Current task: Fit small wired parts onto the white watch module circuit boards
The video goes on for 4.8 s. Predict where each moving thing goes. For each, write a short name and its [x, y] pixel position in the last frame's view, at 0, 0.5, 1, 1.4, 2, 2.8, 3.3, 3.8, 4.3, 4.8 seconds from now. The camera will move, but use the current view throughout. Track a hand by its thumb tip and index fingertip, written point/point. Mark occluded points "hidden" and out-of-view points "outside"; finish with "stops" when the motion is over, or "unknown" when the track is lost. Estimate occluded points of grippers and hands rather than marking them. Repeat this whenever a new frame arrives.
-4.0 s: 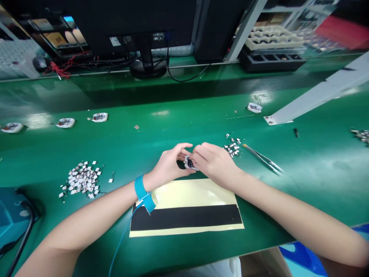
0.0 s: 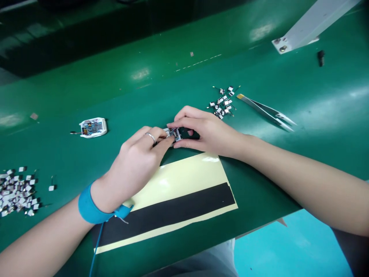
left hand: [167, 144]/[171, 140] [168, 144]/[173, 142] [170, 145]/[173, 143] [169, 144]/[172, 143] [169, 145]/[171, 143] [165, 146]/[168, 144] [165, 145]/[169, 144] [163, 143]/[167, 100] [171, 152]/[166, 97] [172, 155]/[161, 100]
right hand: [174, 147]/[168, 129] [175, 146]/[167, 128] [175, 145]/[168, 129] [175, 145]/[169, 129] [176, 141]/[171, 128] [175, 139]/[171, 140] [172, 138]/[171, 139] [170, 136]/[171, 132] [174, 137]/[176, 140] [177, 133]/[166, 132]

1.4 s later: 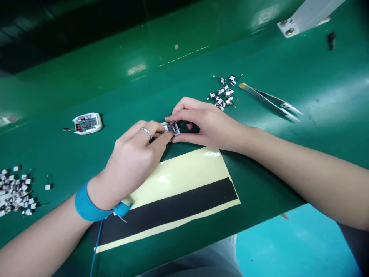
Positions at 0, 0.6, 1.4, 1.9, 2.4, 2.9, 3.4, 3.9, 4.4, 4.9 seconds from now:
white watch module: [170, 129] [170, 127] [171, 129] [173, 130] [167, 130] [170, 134] [174, 132] [174, 130] [170, 128] [174, 135]
left hand: [167, 139]/[170, 138] [167, 139]/[169, 138] [162, 141]/[166, 139] [162, 140]/[167, 139] [161, 138]/[163, 90] [169, 147]/[162, 86] [170, 150]/[155, 90] [173, 151]/[153, 97] [167, 146]/[150, 102] [172, 155]/[163, 109]
right hand: [173, 140]/[166, 123] [174, 135]/[168, 122] [173, 133]/[168, 134] [169, 132]/[168, 133] [168, 130]/[169, 126] [172, 130]/[174, 134] [174, 125]/[162, 125] [166, 121]/[163, 125] [171, 127]/[163, 124] [168, 128]/[172, 131]

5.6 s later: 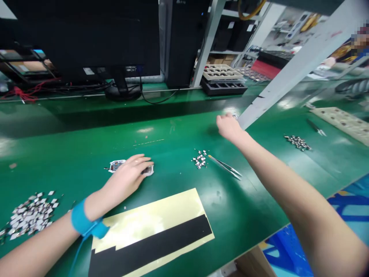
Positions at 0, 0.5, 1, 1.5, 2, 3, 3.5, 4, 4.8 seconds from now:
white watch module: [146, 169] [154, 156] stops
white watch module: [234, 115] [230, 105] [212, 128] [176, 173] [167, 185] [159, 186] [162, 187] [165, 187] [167, 188]
small wired part: hidden hidden hidden [153, 166] [156, 184] hidden hidden hidden hidden
left hand: [149, 170]/[155, 164] [195, 159]/[198, 163] [188, 155]/[195, 153] [151, 169]/[155, 168] [147, 188]/[156, 182] [157, 189]/[161, 187] [158, 190]/[164, 189] [160, 188]/[165, 187] [162, 190]/[166, 190]
right hand: [215, 126]/[216, 121] [219, 115]/[223, 112] [213, 110]/[216, 106] [182, 180]/[172, 165] [167, 190]/[175, 182] [165, 194]/[158, 179] [166, 192]/[160, 182] stops

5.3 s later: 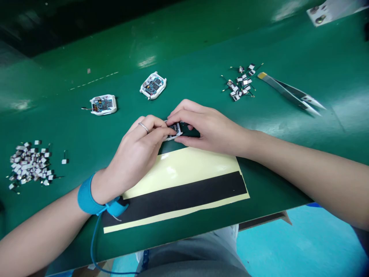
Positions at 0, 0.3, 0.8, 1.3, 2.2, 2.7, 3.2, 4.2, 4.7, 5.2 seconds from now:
thin black stick tool: hidden hidden hidden hidden hidden hidden hidden [183, 124] [180, 129] [181, 113]
left hand: [168, 135]/[176, 133] [166, 135]/[176, 132] [168, 136]/[179, 133] [168, 137]/[177, 135] [166, 136]/[174, 134] [165, 137]/[175, 134] [166, 136]/[175, 134] [165, 137]/[169, 140] [165, 137]/[166, 142] [168, 141]/[173, 126]
right hand: [177, 137]/[168, 128] [177, 137]/[168, 128] [177, 137]/[169, 127] [177, 137]/[168, 127] [176, 137]/[168, 128] [177, 137]/[168, 128] [178, 138]/[168, 128] [176, 134]/[179, 131] [173, 135]/[179, 136] [182, 102]/[194, 109]

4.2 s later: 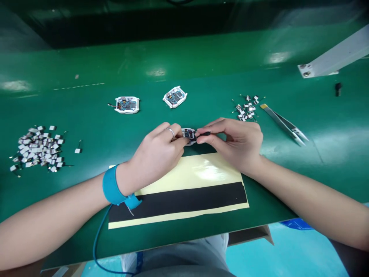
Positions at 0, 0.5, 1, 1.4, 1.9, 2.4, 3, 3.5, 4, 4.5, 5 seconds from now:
white watch module: [188, 136] [188, 136] [186, 136] [191, 148] [184, 139] [186, 144] [187, 139] [187, 136] [183, 133] [184, 137] [184, 138]
thin black stick tool: [204, 134] [201, 137] [205, 125] hidden hidden hidden hidden hidden hidden hidden hidden
left hand: [183, 142]/[183, 145] [182, 142]/[181, 146] [184, 146]/[189, 134] [181, 150]/[212, 114] [188, 151]/[194, 113] [192, 158]/[195, 113] [193, 151]/[186, 114] [192, 150]/[177, 128] [191, 147]/[171, 134] [190, 150]/[171, 137] [190, 151]/[172, 136]
right hand: [197, 141]/[200, 138] [194, 141]/[199, 143] [208, 116]/[216, 123] [196, 151]/[204, 147] [198, 139]/[194, 140] [192, 136]/[194, 143] [198, 128]/[187, 134] [187, 126]/[187, 129] [192, 129]/[190, 134] [186, 128]/[190, 133] [193, 134]/[182, 130]

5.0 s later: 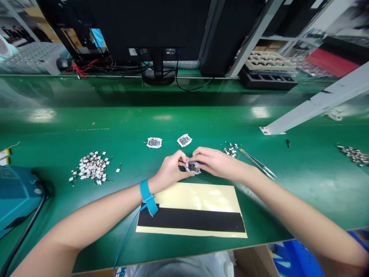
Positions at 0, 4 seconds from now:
white watch module: [193, 167] [199, 173]
left hand: [197, 175]/[186, 165] [200, 187]/[193, 176]

